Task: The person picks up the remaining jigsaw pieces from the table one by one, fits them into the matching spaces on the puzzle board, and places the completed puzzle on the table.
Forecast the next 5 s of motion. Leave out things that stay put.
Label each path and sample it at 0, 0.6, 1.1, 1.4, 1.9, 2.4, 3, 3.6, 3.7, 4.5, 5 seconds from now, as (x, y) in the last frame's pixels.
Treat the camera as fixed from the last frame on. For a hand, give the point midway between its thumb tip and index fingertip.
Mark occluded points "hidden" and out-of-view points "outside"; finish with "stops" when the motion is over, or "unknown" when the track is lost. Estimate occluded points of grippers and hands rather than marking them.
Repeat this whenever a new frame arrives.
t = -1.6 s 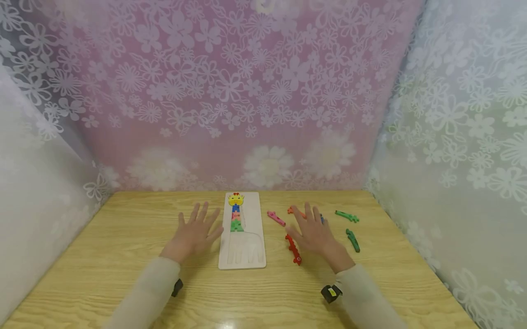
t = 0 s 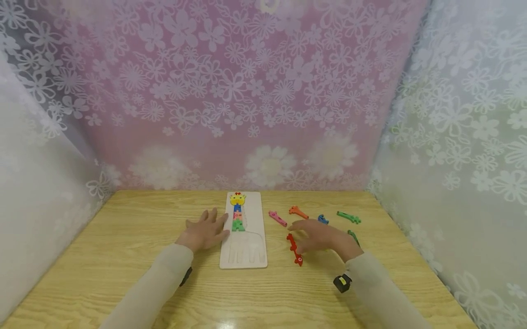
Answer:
long red jigsaw piece: (295, 249) (294, 249) (294, 251) (294, 250) (290, 248) (287, 243) (277, 236) (272, 232) (271, 232) (263, 228) (260, 223)
right hand: (297, 240) (296, 254) (297, 256) (296, 254) (293, 250) (288, 243) (280, 237) (274, 233) (273, 232) (264, 227) (261, 223)

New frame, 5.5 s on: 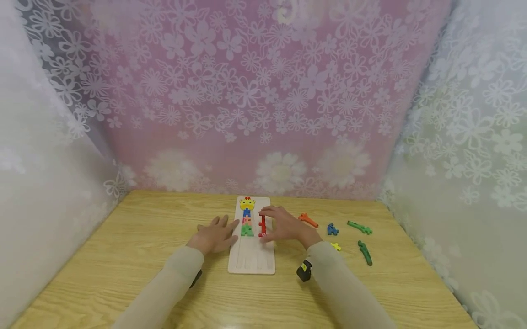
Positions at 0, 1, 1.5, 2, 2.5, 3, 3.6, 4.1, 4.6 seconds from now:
long red jigsaw piece: (263, 226) (253, 222) stops
right hand: (265, 225) (255, 222) (255, 221) (254, 221) (254, 221) (255, 218) (278, 214) (295, 219) (315, 234)

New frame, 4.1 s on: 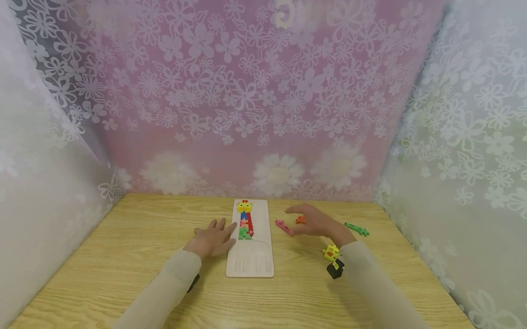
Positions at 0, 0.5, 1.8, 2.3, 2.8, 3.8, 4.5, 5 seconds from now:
yellow jigsaw piece with orange spot: (331, 253) (331, 253) (325, 251) (315, 253) (314, 253) (302, 247) (287, 242) (269, 240)
right hand: (293, 221) (313, 236) (326, 255) (315, 254) (318, 253) (307, 245) (293, 243) (275, 241)

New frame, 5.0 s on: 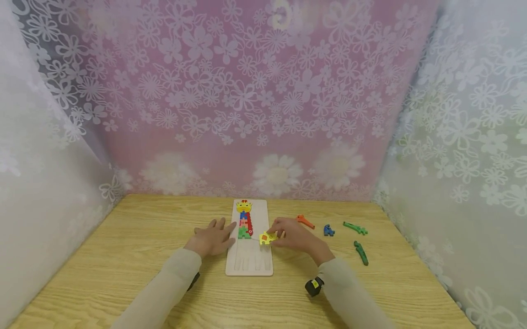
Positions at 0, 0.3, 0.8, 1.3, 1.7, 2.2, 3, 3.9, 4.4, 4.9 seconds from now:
yellow jigsaw piece with orange spot: (268, 239) (257, 239) (251, 240) (246, 242) stops
right hand: (274, 240) (263, 239) (257, 241) (253, 242) (251, 242) (251, 242) (251, 242) (259, 237) (285, 230) (307, 229)

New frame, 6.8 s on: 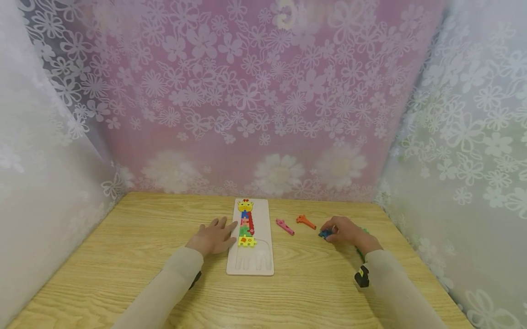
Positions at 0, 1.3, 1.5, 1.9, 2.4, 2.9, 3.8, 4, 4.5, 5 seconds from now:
blue jigsaw piece: (326, 233) (308, 228) (305, 230) (303, 230) (297, 234) (289, 235) (280, 244) (279, 243) (279, 242) (270, 240)
right hand: (328, 235) (311, 229) (308, 231) (305, 233) (299, 237) (291, 238) (286, 243) (283, 245) (284, 242) (275, 240)

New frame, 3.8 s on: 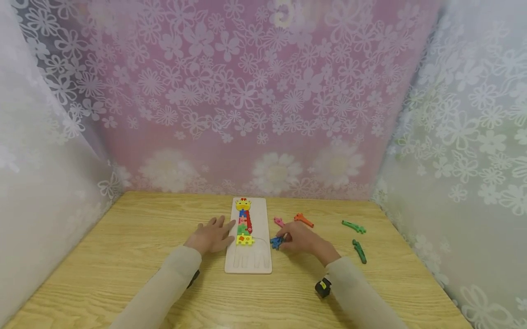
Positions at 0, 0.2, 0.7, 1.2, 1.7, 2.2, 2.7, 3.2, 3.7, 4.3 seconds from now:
blue jigsaw piece: (278, 242) (277, 241) (276, 240) (268, 238) (259, 240) stops
right hand: (283, 242) (281, 243) (282, 240) (273, 239) (264, 239) (263, 241) stops

